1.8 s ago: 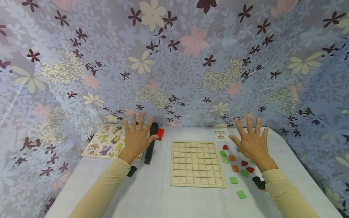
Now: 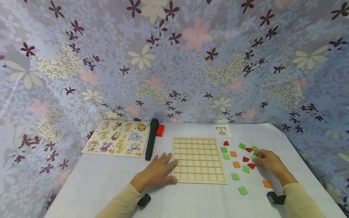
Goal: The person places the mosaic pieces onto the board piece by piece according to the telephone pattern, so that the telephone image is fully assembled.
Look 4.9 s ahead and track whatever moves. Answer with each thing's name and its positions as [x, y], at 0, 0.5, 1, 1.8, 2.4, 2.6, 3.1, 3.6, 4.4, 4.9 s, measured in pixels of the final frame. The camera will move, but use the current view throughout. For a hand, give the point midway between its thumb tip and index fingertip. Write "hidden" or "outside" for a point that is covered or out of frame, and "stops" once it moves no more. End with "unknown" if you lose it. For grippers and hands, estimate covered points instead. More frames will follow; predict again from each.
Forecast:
light green square tile: [254, 157] [256, 155] [244, 144] [198, 138] [183, 148] stops
right hand: [257, 156] [257, 154] [246, 143] [203, 137] [188, 148] [187, 150] [188, 151] [199, 142] [230, 137] [230, 143]

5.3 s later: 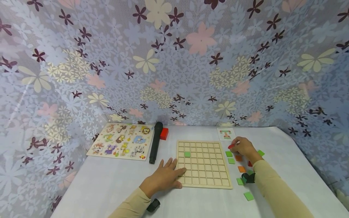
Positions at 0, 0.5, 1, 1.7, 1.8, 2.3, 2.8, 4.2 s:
red quarter-circle tile: [232, 146] [229, 138] [218, 132] [195, 136] [190, 141] [187, 148] stops
right hand: [235, 147] [231, 138] [221, 130] [199, 135] [195, 139] [191, 148] [192, 147] [242, 125]

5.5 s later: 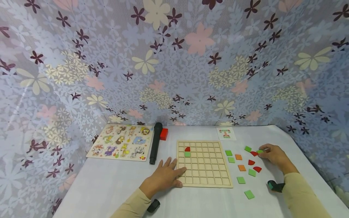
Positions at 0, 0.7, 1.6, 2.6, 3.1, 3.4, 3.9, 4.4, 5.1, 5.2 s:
green square tile: [260, 151] [260, 140] [227, 132] [199, 140] [193, 148] stops
right hand: [263, 151] [261, 139] [232, 131] [205, 139] [198, 147] [198, 148] [197, 147] [216, 134] [251, 134] [254, 135]

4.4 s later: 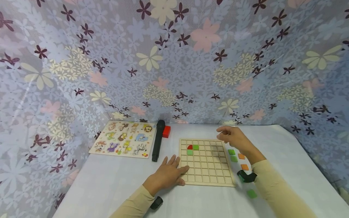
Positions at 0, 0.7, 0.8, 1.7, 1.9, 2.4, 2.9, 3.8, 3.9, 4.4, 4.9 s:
green square tile: [251, 148] [251, 148] [251, 148] [251, 148] [250, 148] [249, 148] [249, 137] [225, 131] [223, 131] [211, 137] [204, 141]
right hand: [220, 133] [255, 134] [258, 135] [255, 145] [255, 146] [253, 148] [250, 135] [229, 129] [227, 130] [217, 135] [209, 140]

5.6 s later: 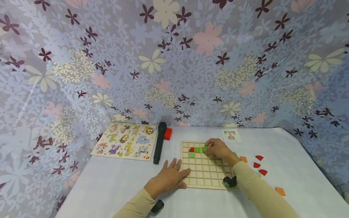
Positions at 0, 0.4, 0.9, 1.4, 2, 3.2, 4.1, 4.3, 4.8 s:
green square tile: [234, 154] [234, 154] [234, 154] [234, 154] [233, 155] [238, 137] [212, 144] [210, 148] [210, 150]
right hand: [208, 148] [208, 149] [222, 137] [238, 141] [235, 152] [237, 135] [217, 143] [214, 146] [214, 148]

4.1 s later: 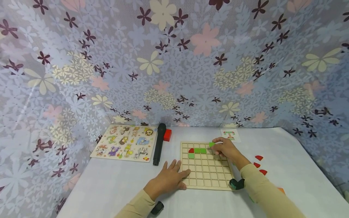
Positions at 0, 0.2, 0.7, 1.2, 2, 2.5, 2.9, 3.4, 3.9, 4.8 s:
red quarter-circle tile: [259, 157] [259, 157] [259, 157] [259, 157] [259, 157] [260, 156] [264, 149] [255, 139] [233, 139] [215, 150]
right hand: [216, 143] [214, 147] [214, 149] [255, 135] [261, 154] [260, 157] [263, 148] [255, 138] [236, 137] [219, 151]

